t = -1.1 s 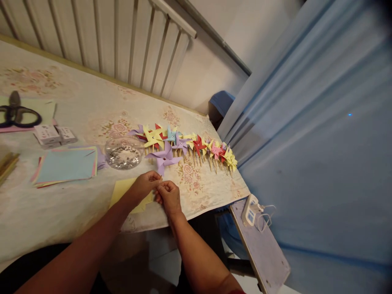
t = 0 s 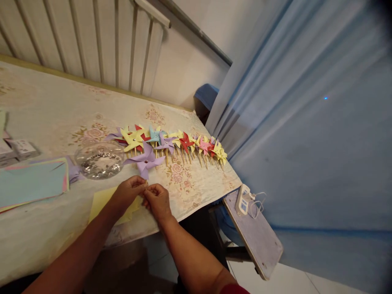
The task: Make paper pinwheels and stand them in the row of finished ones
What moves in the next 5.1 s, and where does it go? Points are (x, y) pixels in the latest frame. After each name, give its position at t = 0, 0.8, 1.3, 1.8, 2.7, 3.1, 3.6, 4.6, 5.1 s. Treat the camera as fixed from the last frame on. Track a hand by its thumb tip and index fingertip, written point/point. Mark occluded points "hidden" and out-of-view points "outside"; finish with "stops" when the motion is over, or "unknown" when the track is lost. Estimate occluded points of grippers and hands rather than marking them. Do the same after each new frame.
right hand: (143, 191)/(146, 192) (144, 190)/(146, 191) (144, 191)/(147, 192) (144, 191)/(146, 192) (221, 176)/(219, 177) (226, 174)/(224, 174) (224, 171)/(224, 170) (225, 170)/(223, 170) (222, 173)/(220, 174)

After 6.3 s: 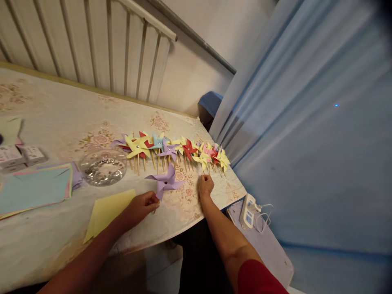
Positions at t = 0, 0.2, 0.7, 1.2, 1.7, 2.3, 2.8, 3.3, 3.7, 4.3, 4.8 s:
purple paper pinwheel: (165, 182) (165, 182) (166, 181) (166, 181) (166, 181) (165, 181) (162, 178) (160, 176) (160, 172) (227, 162) (229, 160)
yellow paper pinwheel: (203, 159) (202, 158) (198, 154) (196, 153) stops
right hand: (204, 177)/(201, 178) (203, 176)/(200, 177) (200, 173)/(197, 174) (198, 171)/(196, 172) (198, 170)/(195, 171) (197, 170)/(195, 171) (195, 176)/(193, 175) (156, 206)/(158, 204) (164, 200)/(166, 199) (226, 181)/(225, 181) (229, 179)/(227, 178)

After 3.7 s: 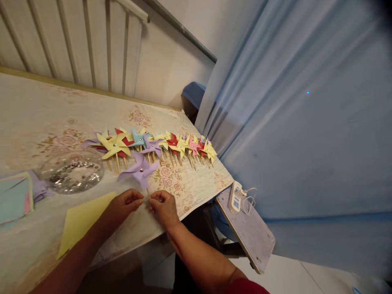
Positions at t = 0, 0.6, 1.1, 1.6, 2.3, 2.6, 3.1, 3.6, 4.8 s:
purple paper pinwheel: (141, 171) (213, 154) (215, 151) (214, 152) stops
left hand: (145, 200)/(141, 201) (141, 199)/(137, 201) (140, 200)/(136, 203) (142, 200)/(137, 205) (142, 201)/(138, 205) (142, 201)/(138, 206) (140, 203)/(137, 207) (140, 203)/(136, 207) (106, 196)/(103, 200)
right hand: (150, 199)/(152, 198) (214, 172)/(212, 173) (216, 170)/(215, 170) (216, 170)/(214, 169) (216, 170)/(215, 169) (215, 168)/(215, 168) (215, 167)/(214, 167) (215, 166)/(215, 166) (195, 184)/(195, 184)

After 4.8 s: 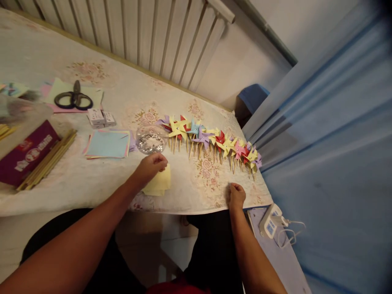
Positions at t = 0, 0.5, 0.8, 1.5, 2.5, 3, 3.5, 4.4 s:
left hand: (169, 162)/(165, 164) (151, 163)/(153, 163) (153, 166)/(160, 162) (158, 177)/(166, 171) (160, 181)/(168, 173) (163, 185)/(169, 174) stops
right hand: (230, 184)/(230, 184) (168, 181)/(161, 172) (144, 192)/(149, 172) (164, 192)/(167, 174) (178, 189)/(169, 186) (177, 191)/(169, 189) (178, 192)/(168, 184) (170, 194)/(165, 184)

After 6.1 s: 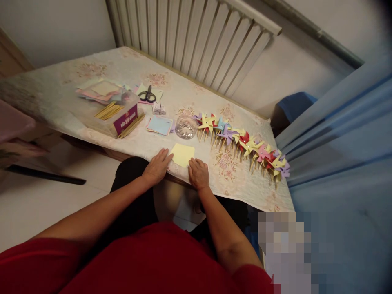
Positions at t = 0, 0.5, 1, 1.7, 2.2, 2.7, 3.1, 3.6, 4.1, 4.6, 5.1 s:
left hand: (166, 165)/(173, 156) (169, 168)/(177, 164) (169, 167)/(175, 163) (168, 167)/(171, 162) (167, 168)/(172, 162) (166, 169)/(171, 162) (166, 169)/(171, 161) (159, 163)/(164, 157) (160, 165)/(168, 159) stops

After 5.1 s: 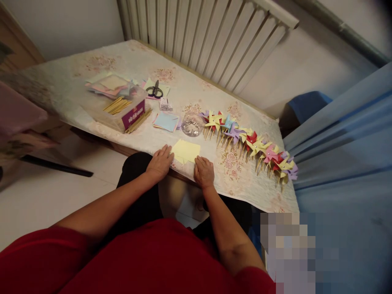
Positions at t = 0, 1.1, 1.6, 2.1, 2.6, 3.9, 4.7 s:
yellow paper square: (186, 151) (186, 151) (186, 151) (203, 145) (222, 155) stops
left hand: (167, 161)/(173, 156) (168, 152)/(171, 148) (169, 148)/(170, 151) (171, 151)/(170, 150) (170, 146)/(170, 144) (180, 151)/(181, 148) (173, 162)/(183, 154)
right hand: (196, 165)/(194, 159) (196, 165)/(196, 158) (190, 160)/(192, 157) (213, 153)/(210, 155) (228, 166)/(226, 166) stops

